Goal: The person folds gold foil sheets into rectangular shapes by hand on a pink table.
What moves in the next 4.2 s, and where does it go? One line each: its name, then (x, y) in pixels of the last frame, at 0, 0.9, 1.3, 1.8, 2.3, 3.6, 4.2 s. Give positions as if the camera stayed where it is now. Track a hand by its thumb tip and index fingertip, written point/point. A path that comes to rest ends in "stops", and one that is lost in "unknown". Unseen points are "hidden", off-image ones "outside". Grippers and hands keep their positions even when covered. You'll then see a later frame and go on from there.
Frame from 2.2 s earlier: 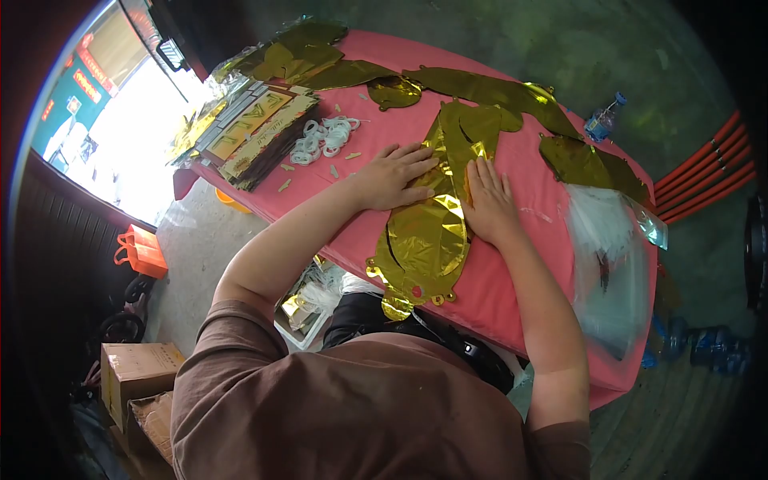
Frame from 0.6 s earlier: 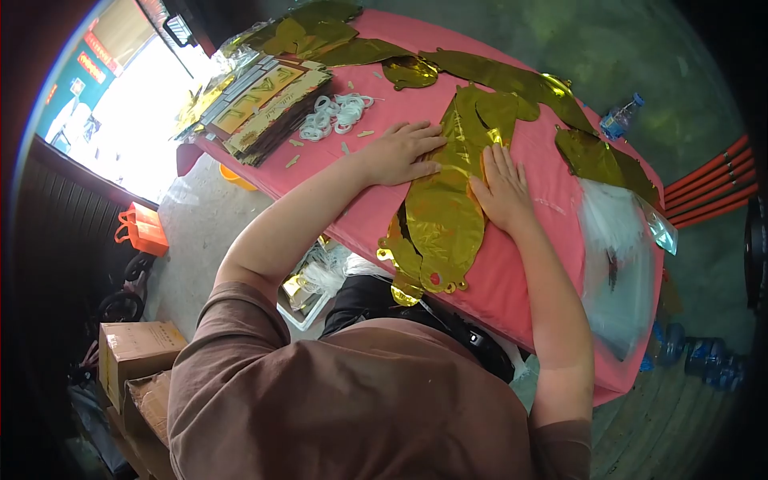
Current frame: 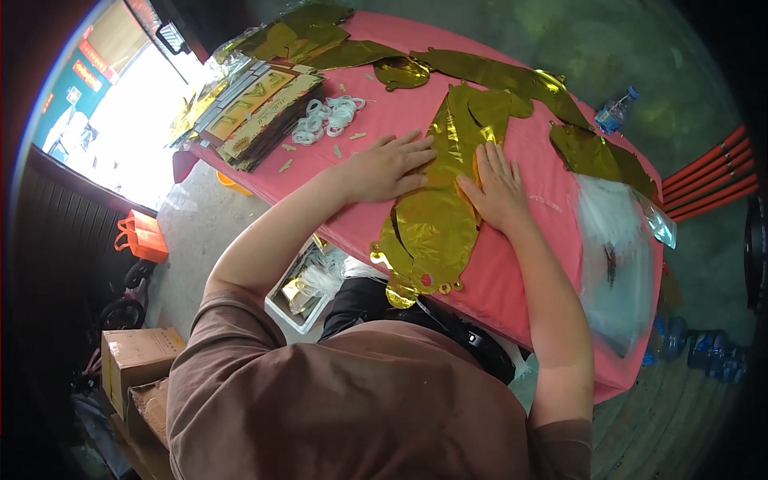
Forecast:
stack of gold foil balloon sheets: (446, 187) (444, 187) (445, 185) (445, 186) (445, 186) (442, 207) (443, 216)
left hand: (424, 184)/(434, 151) (444, 148)/(445, 116) (444, 147)/(444, 115) (444, 147)/(443, 114) (443, 142)/(444, 110) (376, 257)/(411, 215) (395, 229)/(421, 208)

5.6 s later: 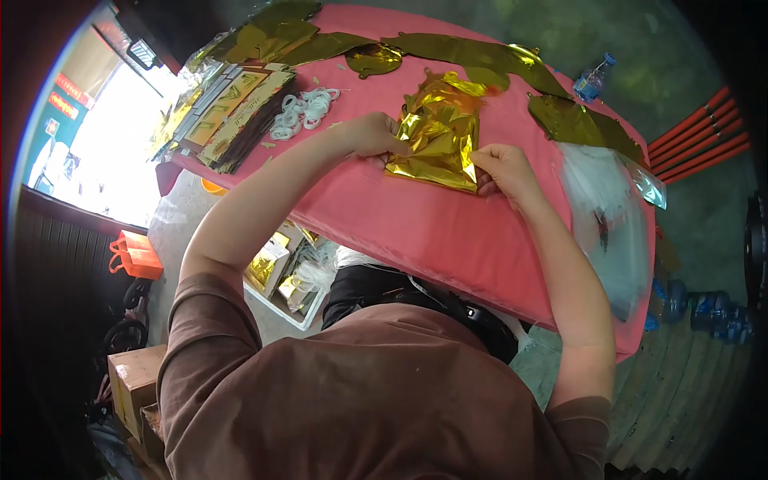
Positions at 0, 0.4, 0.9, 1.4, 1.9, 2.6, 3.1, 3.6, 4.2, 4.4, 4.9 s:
left hand: (412, 151)/(401, 155) (408, 150)/(404, 143) (422, 197)/(434, 166) (423, 197)/(435, 166) (422, 196)/(435, 165) (388, 142)/(404, 126) (397, 123)/(406, 101) (406, 122)/(405, 96) (393, 134)/(401, 121) (392, 138)/(402, 127) (406, 130)/(407, 105)
right hand: (471, 153)/(470, 163) (470, 157)/(472, 166) (472, 156)/(474, 163) (477, 151)/(481, 147) (444, 171)/(451, 138) unknown

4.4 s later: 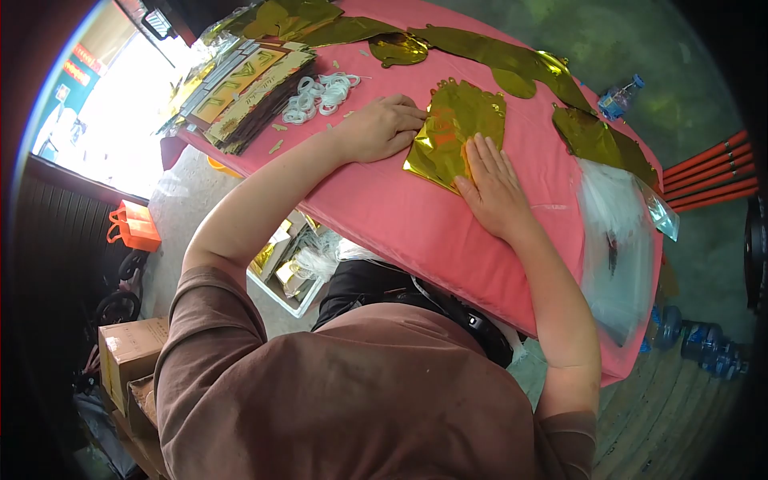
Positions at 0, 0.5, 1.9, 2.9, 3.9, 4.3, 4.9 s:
stack of gold foil balloon sheets: (456, 134) (456, 133) (454, 131) (459, 132) (457, 175) (451, 203) (455, 186)
left hand: (412, 134)/(424, 123) (427, 127)/(431, 101) (434, 110)/(421, 105) (439, 108)/(427, 110) (430, 147)/(415, 152) (421, 164)/(420, 154) (425, 153)/(420, 147)

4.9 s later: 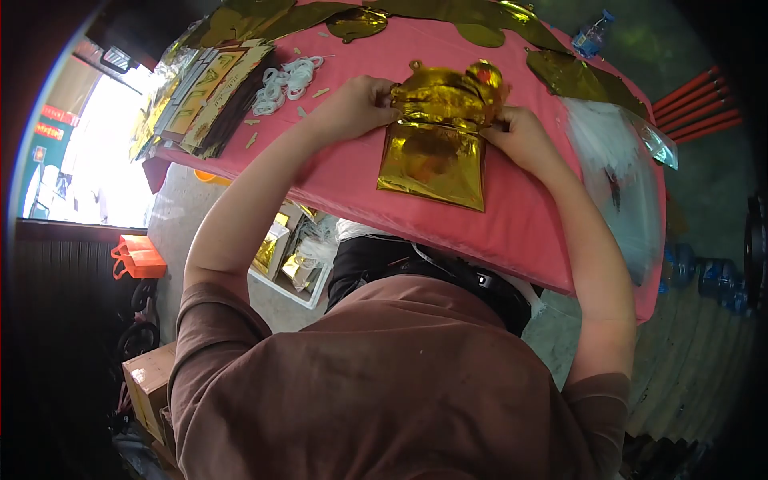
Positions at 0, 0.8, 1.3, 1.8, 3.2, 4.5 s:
stack of gold foil balloon sheets: (437, 142) (436, 136) (438, 163) (440, 164) (419, 164) (418, 164)
left hand: (399, 114)/(393, 109) (401, 110)/(402, 99) (387, 141)/(410, 130) (389, 164)/(405, 151) (383, 120)/(392, 114) (386, 122)/(384, 115)
right hand: (477, 128)/(475, 120) (472, 128)/(475, 125) (482, 142)/(476, 134) (500, 150)/(480, 127) (433, 169)/(438, 123) unknown

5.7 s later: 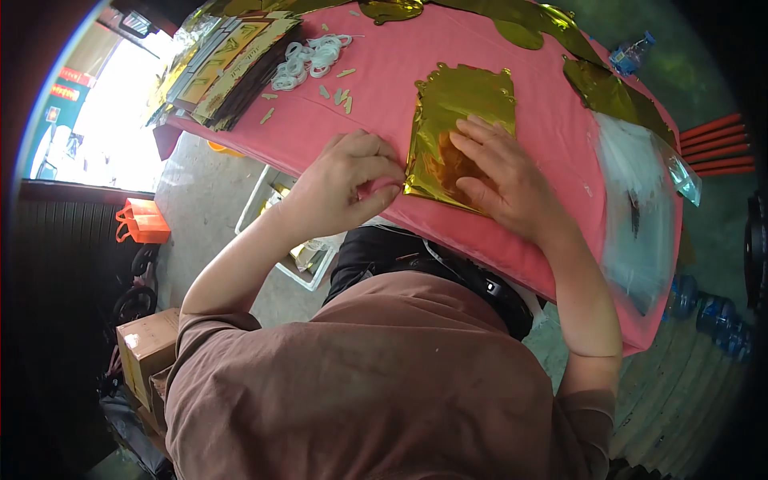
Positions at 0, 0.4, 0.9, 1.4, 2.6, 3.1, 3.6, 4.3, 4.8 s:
left hand: (389, 189)/(396, 182) (388, 198)/(400, 189) (392, 157)/(404, 148) (399, 141)/(413, 128) (425, 115)/(419, 83) (406, 130)/(413, 118) (412, 130)/(419, 120) (424, 119)/(418, 92) (422, 108)/(410, 76)
right hand: (466, 178)/(458, 137) (451, 191)/(440, 141) stops

